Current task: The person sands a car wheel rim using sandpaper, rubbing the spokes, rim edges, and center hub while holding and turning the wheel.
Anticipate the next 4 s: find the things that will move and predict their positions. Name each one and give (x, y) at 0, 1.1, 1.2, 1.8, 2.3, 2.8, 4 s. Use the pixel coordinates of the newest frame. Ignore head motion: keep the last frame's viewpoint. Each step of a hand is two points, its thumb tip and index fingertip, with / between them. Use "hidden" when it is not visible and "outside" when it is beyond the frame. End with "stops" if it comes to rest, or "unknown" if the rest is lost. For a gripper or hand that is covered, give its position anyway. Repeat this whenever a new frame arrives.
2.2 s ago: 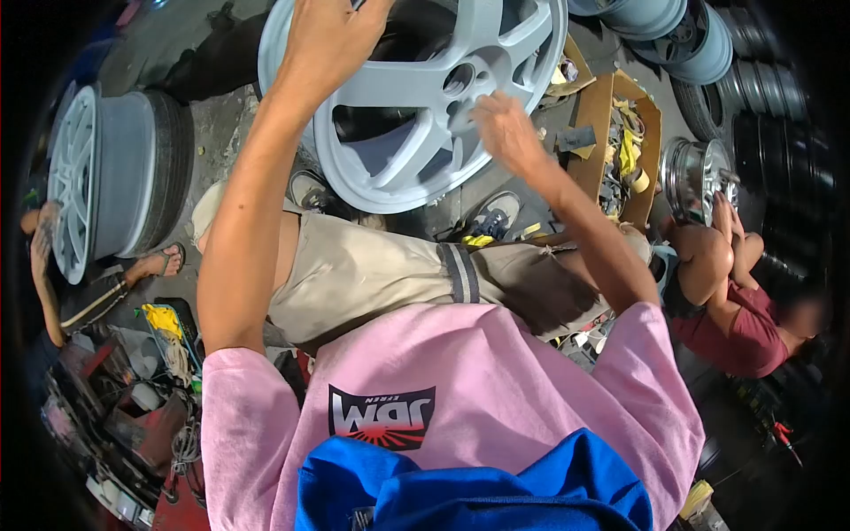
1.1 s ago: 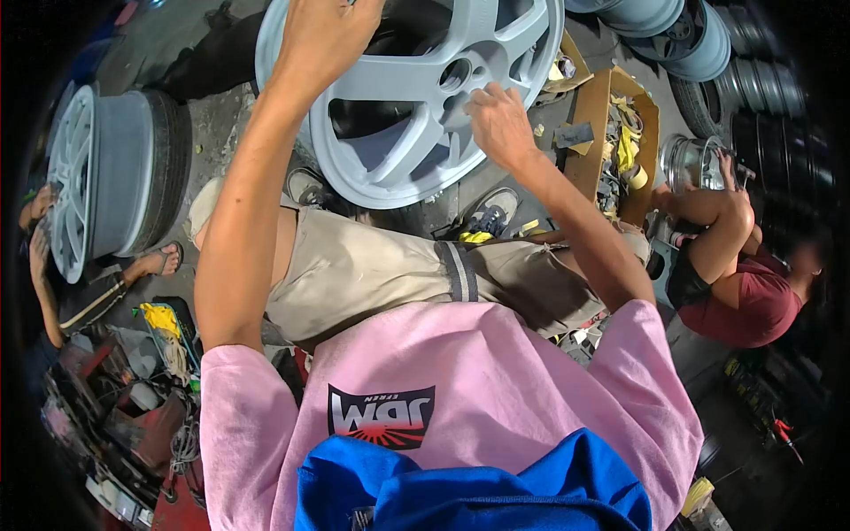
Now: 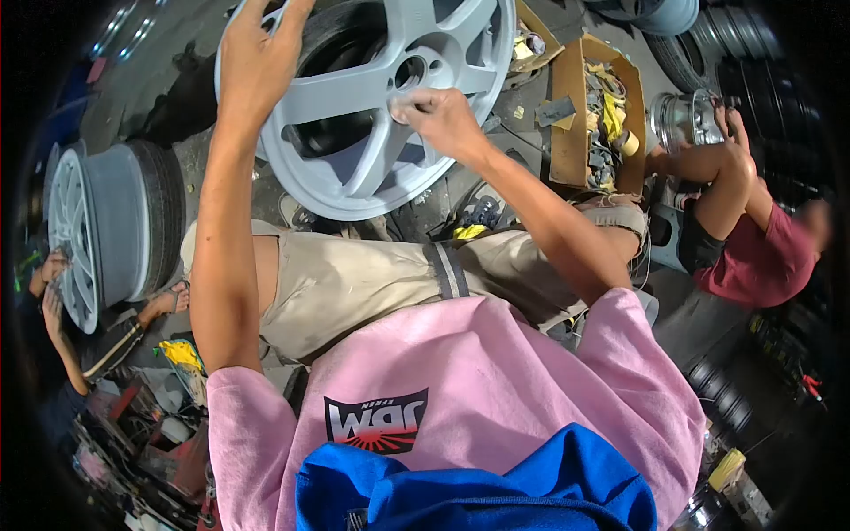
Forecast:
gray six-spoke wheel rim: (379, 74) (379, 64) (381, 64) (380, 61) (372, 64) (366, 68) (355, 77)
small piece of sandpaper: (397, 110) (431, 118) (423, 122) (454, 136) (458, 126) (426, 105) (424, 107)
right hand: (397, 117)/(393, 111) (436, 156)/(437, 151) (418, 159)/(420, 154) (454, 136)/(455, 135) (451, 133)/(453, 140) (445, 115)/(427, 100) (442, 115)/(431, 103)

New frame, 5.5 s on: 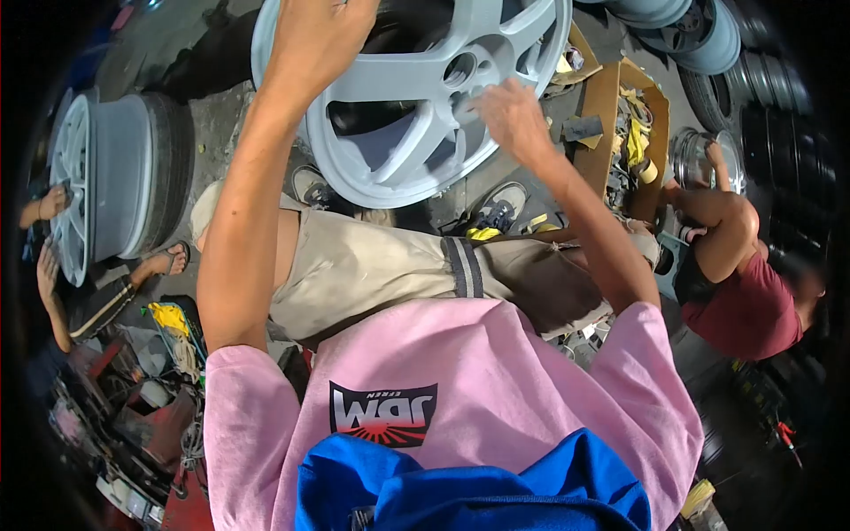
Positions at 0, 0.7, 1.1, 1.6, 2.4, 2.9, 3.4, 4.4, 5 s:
small piece of sandpaper: (469, 105) (483, 98) (456, 115) (469, 111) (451, 115) (456, 115) (458, 116) (451, 116) (483, 98)
right hand: (477, 114)/(464, 111) (490, 118)/(479, 112) (475, 122)/(470, 122) (474, 118)/(464, 114) (466, 124)/(455, 122) (472, 122)/(460, 113) (473, 127)/(463, 119) (469, 125)/(457, 119) (490, 107)/(478, 100)

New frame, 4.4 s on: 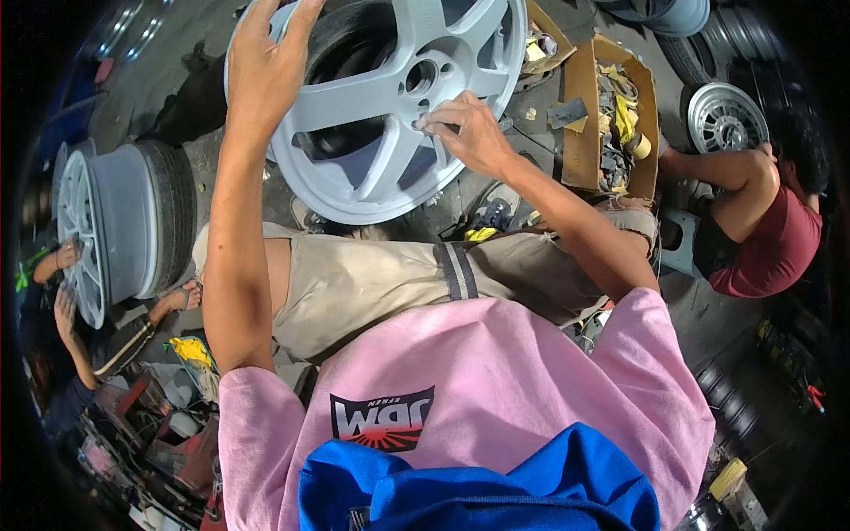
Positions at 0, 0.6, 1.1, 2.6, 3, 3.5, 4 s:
small piece of sandpaper: (420, 125) (448, 101) (468, 125) (477, 171) (467, 170) (437, 182) (471, 177)
left hand: (312, 3)/outside (305, 10)/(288, 0) (317, 1)/outside (477, 160)/(466, 145) (455, 161)/(441, 153) (432, 205)/(431, 183) (468, 189)/(455, 191)
right hand: (438, 130)/(426, 127) (457, 109)/(444, 104) (471, 137)/(461, 96) (471, 178)/(476, 179) (462, 176)/(470, 177) (434, 193)/(433, 192) (473, 197)/(471, 181)

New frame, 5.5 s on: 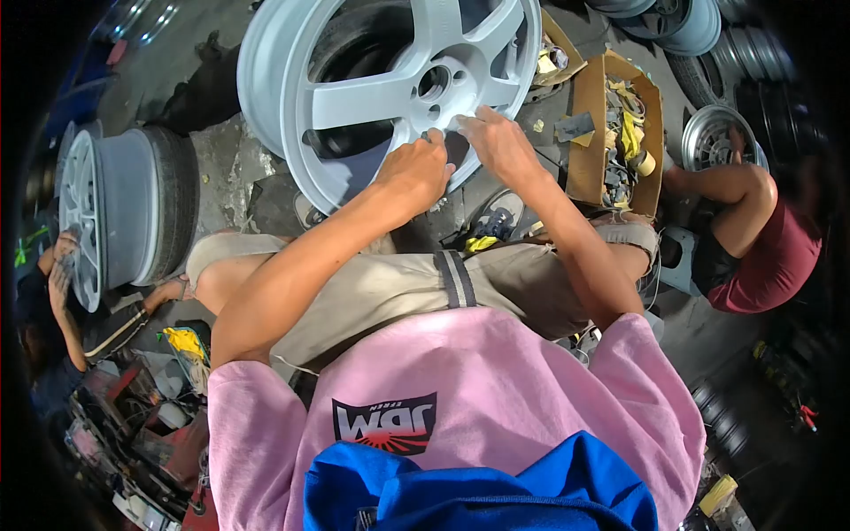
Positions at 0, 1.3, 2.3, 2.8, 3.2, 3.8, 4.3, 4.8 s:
small piece of sandpaper: (457, 123) (435, 132) (461, 118) (444, 133) (434, 96) (448, 65) (457, 163) (460, 121)
left hand: (449, 168)/(429, 144) outside outside outside outside (256, 9)/(258, 33) (266, 1)/(265, 36) outside/(260, 4)
right hand: (473, 134)/(462, 117) (451, 140)/(443, 133) (465, 125)/(465, 119) (453, 144)/(446, 130) (440, 109)/(423, 115) (461, 84)/(454, 74) (455, 165)/(460, 163) (470, 131)/(460, 117)

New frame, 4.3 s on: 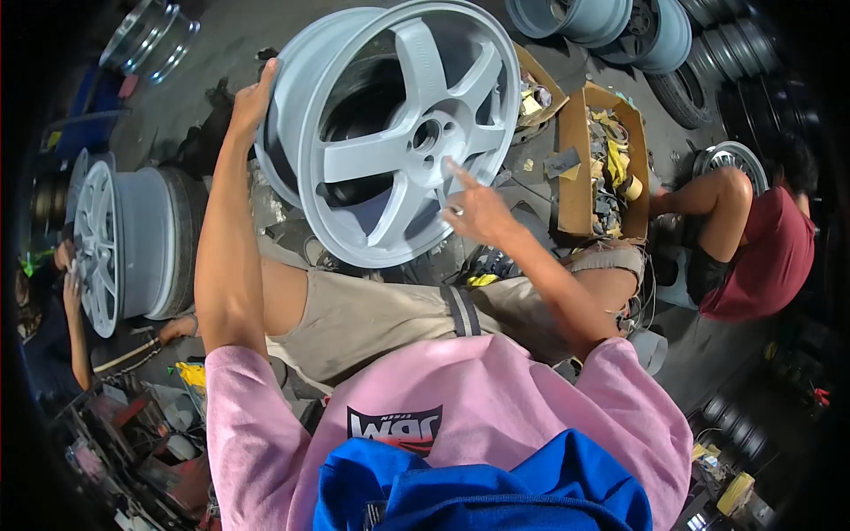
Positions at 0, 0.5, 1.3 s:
small piece of sandpaper: (452, 207) (452, 169) (407, 109)
left hand: (278, 60)/(276, 91) (264, 54)/(272, 60) (262, 86)/(256, 95)
right hand: (450, 209)/(454, 207) (460, 177)/(452, 166) (425, 125)/(414, 109)

